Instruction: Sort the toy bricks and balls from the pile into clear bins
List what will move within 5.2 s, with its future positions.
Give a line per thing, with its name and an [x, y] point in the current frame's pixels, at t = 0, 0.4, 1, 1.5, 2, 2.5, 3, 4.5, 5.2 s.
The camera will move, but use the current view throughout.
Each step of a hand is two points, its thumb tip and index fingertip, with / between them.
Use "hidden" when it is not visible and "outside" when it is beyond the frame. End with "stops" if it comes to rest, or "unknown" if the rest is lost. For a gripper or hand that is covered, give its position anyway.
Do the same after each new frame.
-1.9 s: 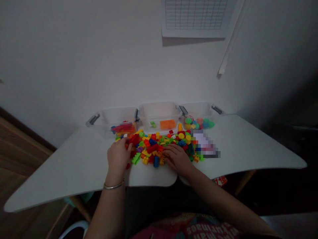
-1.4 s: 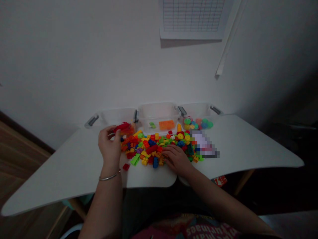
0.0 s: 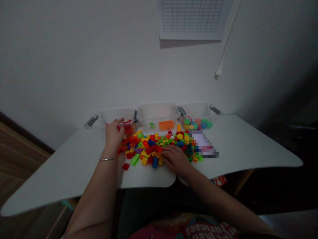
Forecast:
orange toy brick piece: [130, 139] [130, 139] [129, 139] [129, 136] [128, 126] [125, 118] [130, 127] [127, 128] [127, 128]
left hand: [123, 127]/[125, 120] [124, 140]/[122, 137] [126, 142]/[122, 142] [125, 138]/[124, 139] [121, 128]/[122, 127] [121, 119]/[121, 120] [128, 124]/[126, 126] [157, 147]/[160, 143] [153, 146]/[156, 145]
right hand: [164, 159]/[160, 154] [164, 159]/[160, 154] [164, 159]/[160, 154] [165, 159]/[160, 154] [164, 159]/[161, 154] [165, 159]/[161, 154] [164, 159]/[160, 154] [168, 155]/[164, 148] [179, 141]/[176, 139]

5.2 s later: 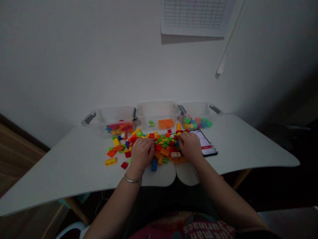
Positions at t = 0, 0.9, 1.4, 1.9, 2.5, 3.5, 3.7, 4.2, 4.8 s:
small yellow toy piece: hidden [175, 139] [191, 119] [192, 117] hidden hidden hidden hidden hidden
yellow round toy piece: hidden hidden [181, 135] [181, 135] [181, 135] [180, 132] [170, 141] [157, 145] [154, 141]
right hand: [179, 140]/[176, 138] [175, 141]/[173, 139] [192, 122]/[189, 118] [196, 116]/[193, 116] [190, 123]/[188, 120] [179, 135]/[179, 128] [170, 144]/[168, 136] [161, 151]/[155, 143] [188, 138]/[188, 135]

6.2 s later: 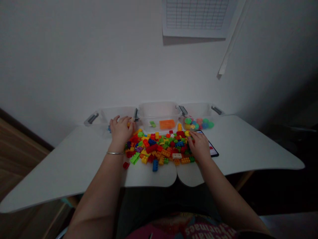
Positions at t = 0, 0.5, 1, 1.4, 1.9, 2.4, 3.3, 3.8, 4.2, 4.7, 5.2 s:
yellow round toy piece: [187, 133] [178, 134] [165, 139] [140, 123] [123, 122] [125, 125] stops
left hand: [133, 123]/[131, 119] [161, 135]/[162, 131] [166, 142]/[163, 138] [141, 124]/[138, 121] [124, 121]/[125, 118] [130, 125]/[129, 119] [140, 143]/[139, 142] [142, 144]/[139, 143] [139, 138]/[138, 137] [136, 136]/[136, 134] [140, 143]/[140, 140]
right hand: [188, 137]/[188, 133] [181, 141]/[178, 133] [172, 151]/[168, 139] [172, 152]/[169, 143] stops

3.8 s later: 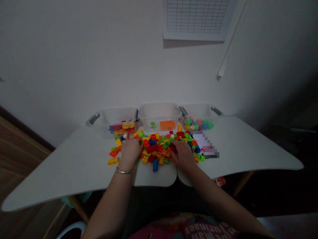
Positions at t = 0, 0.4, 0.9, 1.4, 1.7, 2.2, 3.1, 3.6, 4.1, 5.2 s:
small red toy piece: hidden hidden hidden [139, 138] [138, 133] [130, 118] [130, 124] hidden hidden hidden
small red toy brick: hidden hidden hidden hidden hidden hidden hidden hidden [140, 140] [126, 123]
left hand: [142, 144]/[140, 143] [140, 138]/[139, 137] [137, 136]/[137, 134] [141, 143]/[141, 140] [140, 136]/[141, 134] [130, 119]/[133, 117] [134, 123]/[132, 118] [140, 139]/[139, 138] [141, 140]/[138, 138] [129, 121]/[128, 123]

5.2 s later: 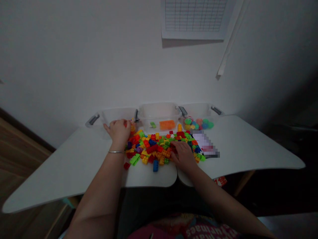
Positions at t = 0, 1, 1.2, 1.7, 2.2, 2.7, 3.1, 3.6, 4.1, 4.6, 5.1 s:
tiny toy piece: hidden hidden hidden hidden [136, 141] [159, 145] [164, 146] [196, 116] hidden hidden hidden
left hand: [129, 122]/[128, 123] [134, 138]/[135, 135] [133, 148]/[134, 150] [134, 150]/[134, 150] [138, 143]/[137, 145] [163, 149]/[161, 142] [161, 149]/[162, 141] [157, 148]/[157, 142] [154, 147]/[155, 144] stops
right hand: [173, 151]/[170, 144] [173, 152]/[170, 144] [172, 152]/[170, 144] [173, 152]/[171, 143] [173, 152]/[171, 143] [167, 154]/[162, 147] [169, 148]/[166, 145] [195, 117]/[194, 115] [195, 117]/[193, 119] [191, 118]/[188, 116] [170, 144]/[167, 140]

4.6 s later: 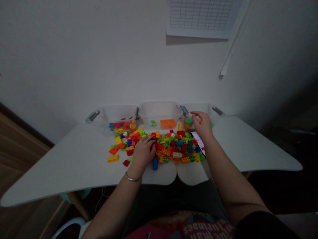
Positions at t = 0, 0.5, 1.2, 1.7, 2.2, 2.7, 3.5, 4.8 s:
light green toy brick: hidden hidden [170, 140] [169, 139] [160, 144] [159, 142] [123, 117] hidden
left hand: [154, 145]/[156, 142] [154, 145]/[156, 141] [154, 145]/[156, 141] [155, 144]/[156, 139] [159, 148]/[160, 145] [157, 146]/[159, 142] [125, 118]/[123, 114] [163, 142]/[164, 144]
right hand: [193, 117]/[189, 114] [171, 142]/[168, 138] [169, 143]/[168, 140] [166, 140]/[166, 138] [163, 149]/[161, 147] [172, 145]/[171, 141] stops

